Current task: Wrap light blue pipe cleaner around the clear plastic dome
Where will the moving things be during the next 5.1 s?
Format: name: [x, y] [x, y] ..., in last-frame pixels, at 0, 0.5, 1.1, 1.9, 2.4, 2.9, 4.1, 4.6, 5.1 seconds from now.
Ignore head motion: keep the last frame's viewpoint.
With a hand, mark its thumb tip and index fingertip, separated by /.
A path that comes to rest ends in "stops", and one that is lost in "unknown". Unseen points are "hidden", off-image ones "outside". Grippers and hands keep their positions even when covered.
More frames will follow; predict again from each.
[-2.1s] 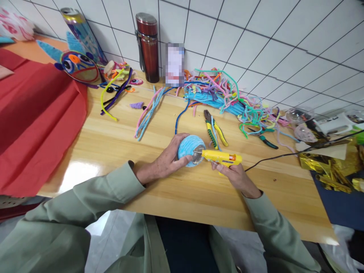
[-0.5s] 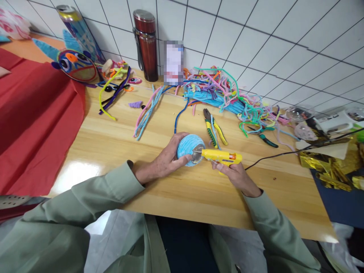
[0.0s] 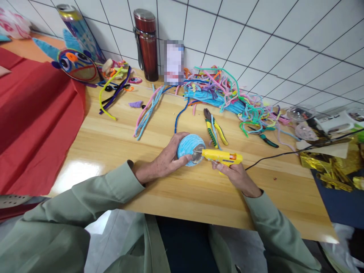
yellow hot glue gun: [223, 157] [223, 157] [223, 157] [223, 157] [223, 157] [223, 157] [223, 157] [224, 158] [225, 166]
right hand: [215, 164]/[211, 166] [215, 164]/[211, 165] [215, 164]/[214, 167] [215, 164]/[212, 165] [215, 164]/[211, 165] [215, 164]/[212, 165] [215, 163]/[210, 163] [214, 164]/[211, 164] [216, 170]/[219, 173]

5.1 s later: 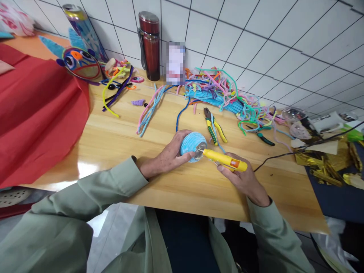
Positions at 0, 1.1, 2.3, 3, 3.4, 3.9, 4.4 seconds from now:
clear plastic dome wrapped in light blue pipe cleaner: [193, 147] [194, 149] [195, 153] [181, 130] [190, 145] [193, 143] [194, 146]
yellow hot glue gun: [226, 160] [239, 141] stops
teal-handled needle-nose pliers: [259, 134] [259, 134] [259, 134] [259, 134] [259, 134] [258, 131] [266, 146]
left hand: [195, 153]/[194, 134] [194, 155]/[193, 136] [195, 160]/[195, 139] [179, 138]/[172, 114] [189, 149]/[184, 129] [193, 147]/[189, 130] [193, 153]/[191, 133]
right hand: [217, 165]/[219, 168] [244, 149]/[242, 139] [246, 150]/[237, 146] [193, 143]/[189, 143] [245, 148]/[238, 143] [263, 139]/[258, 133] [269, 144]/[262, 145]

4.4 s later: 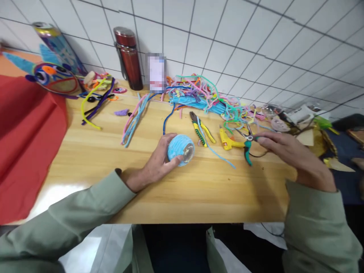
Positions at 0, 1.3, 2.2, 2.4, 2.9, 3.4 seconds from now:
teal-handled needle-nose pliers: [250, 141] [194, 163] stops
right hand: [252, 139]/[246, 141] [199, 163]/[195, 165] stops

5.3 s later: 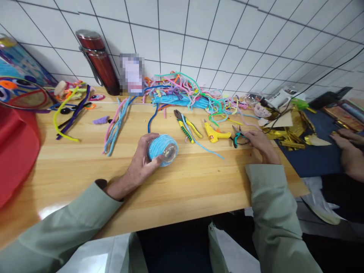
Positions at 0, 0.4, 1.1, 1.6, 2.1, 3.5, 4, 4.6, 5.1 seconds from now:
clear plastic dome wrapped in light blue pipe cleaner: [163, 150] [164, 151] [163, 149] [162, 149] [163, 148] [167, 148] [166, 151] [163, 150] [168, 143]
left hand: [163, 155]/[156, 137] [163, 155]/[158, 137] [163, 154]/[157, 136] [162, 156]/[157, 136] [159, 150]/[156, 136] [164, 151]/[159, 136] [165, 159]/[160, 138] [158, 151]/[154, 138] [158, 138]/[160, 132]
right hand: [243, 131]/[243, 138] [242, 131]/[243, 132] [170, 157]/[173, 134] [162, 164]/[169, 134] [164, 165]/[168, 136] [168, 158]/[170, 136] [165, 167]/[170, 138] [180, 149]/[176, 134] [181, 146]/[178, 130]

